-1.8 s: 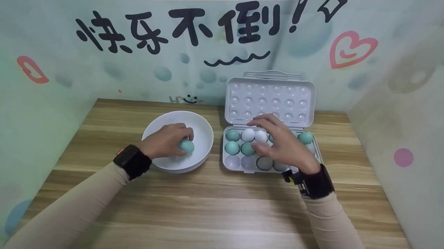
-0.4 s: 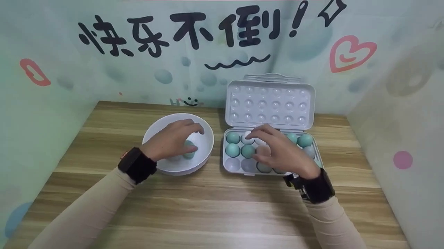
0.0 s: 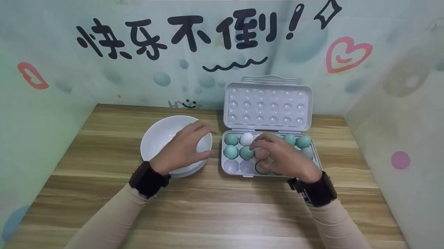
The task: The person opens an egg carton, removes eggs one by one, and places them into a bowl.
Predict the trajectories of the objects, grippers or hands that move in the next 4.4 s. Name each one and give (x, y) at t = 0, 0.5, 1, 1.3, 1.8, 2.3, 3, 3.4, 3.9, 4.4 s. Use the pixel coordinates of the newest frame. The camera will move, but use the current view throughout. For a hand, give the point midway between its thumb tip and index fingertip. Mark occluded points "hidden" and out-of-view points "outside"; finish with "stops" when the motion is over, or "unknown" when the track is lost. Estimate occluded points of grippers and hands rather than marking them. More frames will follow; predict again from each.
gray egg: (262, 167) (262, 167) (263, 167) (263, 166) (262, 166) (263, 153) (257, 145) (249, 149) (244, 152) (243, 154)
left hand: (215, 138) (236, 149) (240, 153) (240, 154) (239, 152) (236, 146) (239, 141) (242, 144) (246, 149) (244, 150)
right hand: (255, 152) (257, 160) (259, 164) (259, 166) (260, 165) (261, 150) (256, 138) (250, 141) (246, 145) (246, 145)

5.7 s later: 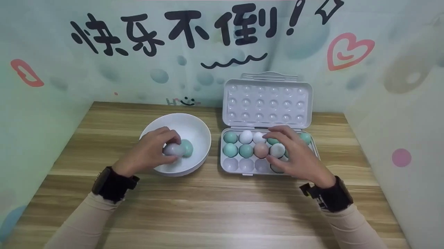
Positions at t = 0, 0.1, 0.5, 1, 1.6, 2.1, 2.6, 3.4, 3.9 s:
gray egg: (173, 150) (173, 152) (172, 159) (171, 162) (173, 159) hidden hidden (172, 158) (172, 158)
gray egg: (277, 167) (277, 167) (277, 167) (277, 167) (277, 167) (277, 167) (278, 166) (278, 165) (279, 157)
left hand: (177, 147) (175, 149) (173, 155) (173, 158) (177, 149) (197, 136) (218, 139) (233, 145) (237, 144)
right hand: (265, 143) (266, 143) (267, 144) (267, 145) (268, 155) (270, 161) (272, 162) (276, 162) (272, 152)

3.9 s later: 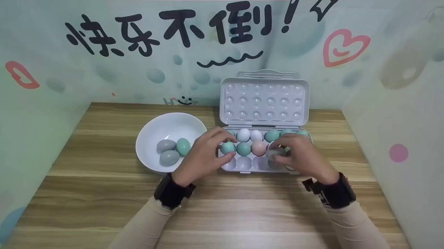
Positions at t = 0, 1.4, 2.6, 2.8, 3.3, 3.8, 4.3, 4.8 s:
gray egg: (276, 154) (256, 150) (223, 139) (202, 137) (167, 141) (163, 148) (159, 145) (162, 153)
left hand: (234, 143) (254, 147) (222, 135) (203, 133) (170, 137) (164, 144) (161, 141) (163, 150)
right hand: (269, 149) (258, 141) (268, 133) (267, 136) (270, 139) (273, 140) stops

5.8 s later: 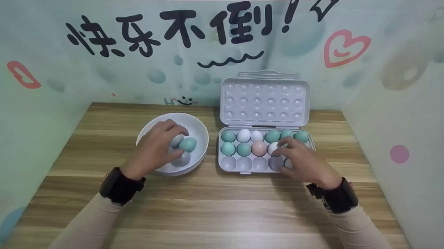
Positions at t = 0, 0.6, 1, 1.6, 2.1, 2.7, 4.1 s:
white egg: (289, 163) (289, 163) (290, 163) (291, 162) (276, 154) (265, 152) (248, 150)
left hand: (183, 139) (210, 139) (227, 146) (234, 151) (243, 146) (259, 147) (250, 146)
right hand: (274, 157) (280, 158) (285, 160) (286, 157) (272, 148) (264, 145) (265, 144)

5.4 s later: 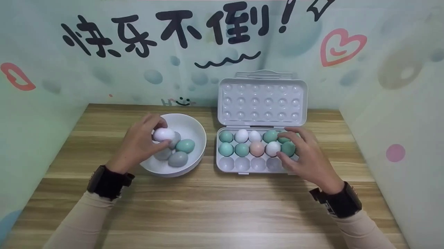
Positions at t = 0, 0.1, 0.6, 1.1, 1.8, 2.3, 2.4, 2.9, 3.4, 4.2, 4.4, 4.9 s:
white egg: (164, 135) (162, 137) (157, 141) (160, 143) (162, 148) (160, 148) stops
green egg: hidden hidden hidden hidden hidden hidden hidden (302, 163) (302, 163) (304, 162) (305, 161) (288, 148)
left hand: (166, 131) (163, 132) (160, 136) (163, 138) (164, 142) (176, 133) (181, 131) (206, 133) (223, 140) (229, 143) (228, 143) (230, 140)
right hand: (277, 141) (278, 141) (279, 140) (279, 140) (282, 144) (285, 150) (285, 151) (289, 155) (298, 158) (299, 160) (300, 158) (284, 144)

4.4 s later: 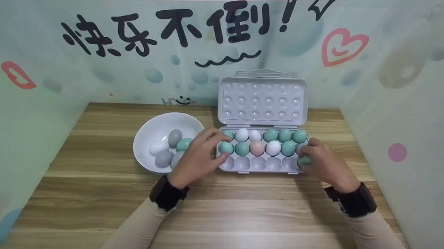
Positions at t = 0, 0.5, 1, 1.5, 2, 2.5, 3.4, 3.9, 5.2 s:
green egg: (305, 160) (288, 147) (255, 138) (236, 146) (234, 145) (204, 134) (167, 144) (170, 145) hidden
left hand: (228, 142) (230, 138) (237, 137) (237, 140) (235, 141) (206, 130) (168, 141) (170, 142) (192, 130)
right hand: (300, 157) (284, 143) (254, 130) (237, 137) (238, 137) (245, 129) (247, 127) (247, 128) (230, 140)

